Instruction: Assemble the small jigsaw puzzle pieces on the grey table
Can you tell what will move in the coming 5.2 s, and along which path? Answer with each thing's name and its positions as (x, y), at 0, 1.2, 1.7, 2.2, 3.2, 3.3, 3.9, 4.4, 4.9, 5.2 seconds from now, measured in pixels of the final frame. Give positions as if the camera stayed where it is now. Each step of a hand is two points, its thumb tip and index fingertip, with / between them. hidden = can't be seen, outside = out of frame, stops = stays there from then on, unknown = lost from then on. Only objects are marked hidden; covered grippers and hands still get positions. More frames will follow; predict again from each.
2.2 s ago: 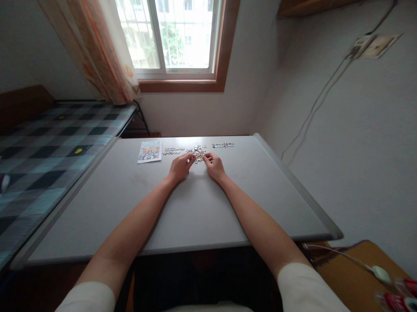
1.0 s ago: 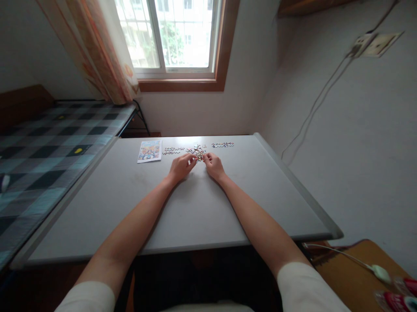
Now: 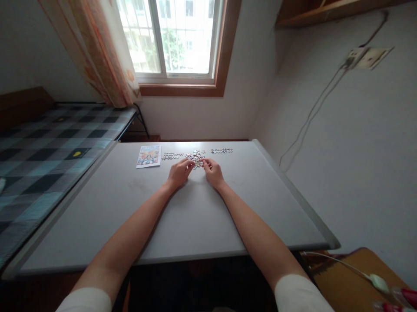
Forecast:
small jigsaw piece: (198, 163) (198, 164) (214, 161) (213, 158) stops
left hand: (194, 166)/(195, 166) (194, 168)/(194, 166) (194, 171)/(196, 171) (195, 172)/(194, 175) (194, 172)/(194, 175) (194, 172)/(194, 175) (193, 170)/(189, 176) (192, 168)/(189, 175) stops
right hand: (204, 162)/(200, 162) (202, 167)/(200, 167) (217, 159)/(216, 160) (212, 164)/(212, 159) (211, 164)/(212, 155) (211, 164)/(212, 155) (205, 171)/(202, 164) (206, 173)/(202, 166) (208, 174)/(204, 172) (209, 172)/(209, 168)

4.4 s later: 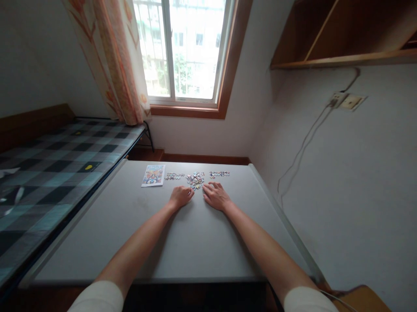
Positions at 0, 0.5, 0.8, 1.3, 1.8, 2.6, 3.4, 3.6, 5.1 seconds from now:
right hand: (205, 196)/(201, 188) (206, 196)/(203, 194) (207, 194)/(207, 190) (210, 192)/(210, 191) (209, 191)/(212, 191) (207, 186)/(207, 184) (198, 188)/(199, 187) stops

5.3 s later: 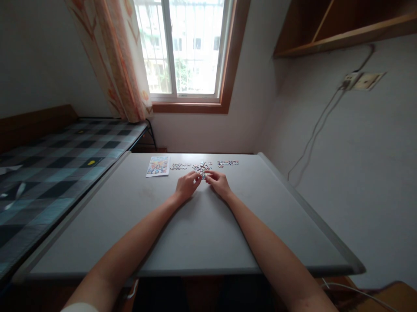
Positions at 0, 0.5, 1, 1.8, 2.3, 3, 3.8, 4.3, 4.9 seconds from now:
small bluish jigsaw piece: (203, 175) (201, 177) (202, 176) (202, 175) (202, 176) (203, 176) (230, 174) (228, 172) (227, 168)
right hand: (205, 177)/(204, 174) (205, 176)/(207, 177) (205, 177)/(206, 178) (204, 177)/(204, 174) (204, 178)/(203, 174) (204, 178)/(203, 175) (231, 175)/(231, 170) (221, 177)/(227, 174) (220, 174)/(226, 168)

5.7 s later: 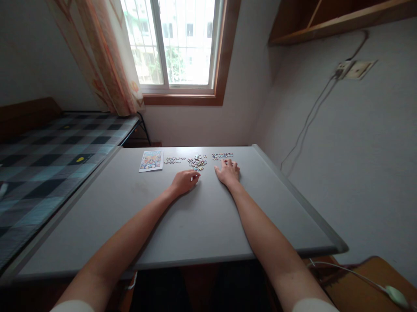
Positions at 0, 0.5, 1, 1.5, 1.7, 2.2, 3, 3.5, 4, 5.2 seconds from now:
left hand: (197, 178)/(200, 178) (197, 178)/(200, 178) (197, 178)/(200, 178) (197, 178)/(200, 179) (197, 178)/(200, 179) (197, 178)/(200, 179) (197, 178)/(199, 179) (197, 178)/(200, 179) (198, 178)/(200, 179) (194, 170)/(194, 170)
right hand: (216, 167)/(222, 161) (216, 167)/(222, 161) (215, 166)/(222, 160) (215, 166)/(222, 159) (215, 166)/(221, 159) (215, 166)/(221, 159) (200, 175)/(198, 168) (200, 176)/(197, 171) (202, 175)/(199, 170) (201, 168)/(197, 165)

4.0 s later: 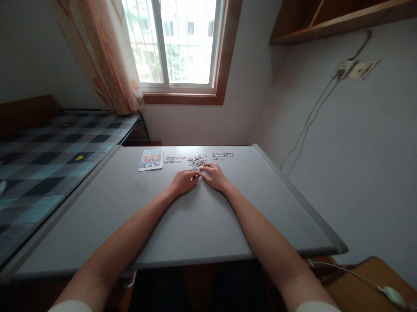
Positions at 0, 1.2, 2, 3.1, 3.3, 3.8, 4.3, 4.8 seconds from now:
left hand: (197, 177)/(200, 179) (194, 169)/(194, 169) (198, 172)/(197, 167) (194, 168)/(194, 168) (195, 168)/(195, 169) stops

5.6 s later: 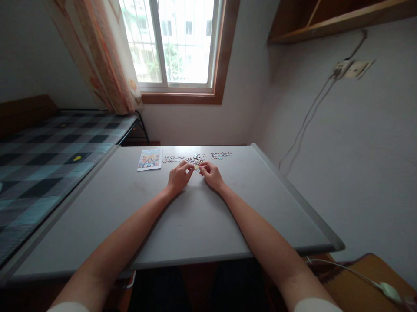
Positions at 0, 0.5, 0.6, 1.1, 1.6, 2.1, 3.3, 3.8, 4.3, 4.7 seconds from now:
left hand: (193, 169)/(193, 170) (194, 170)/(194, 171) (194, 170)/(194, 171) (195, 171)/(194, 172) (200, 175)/(196, 170) (198, 173)/(194, 172) (194, 171)/(195, 172) stops

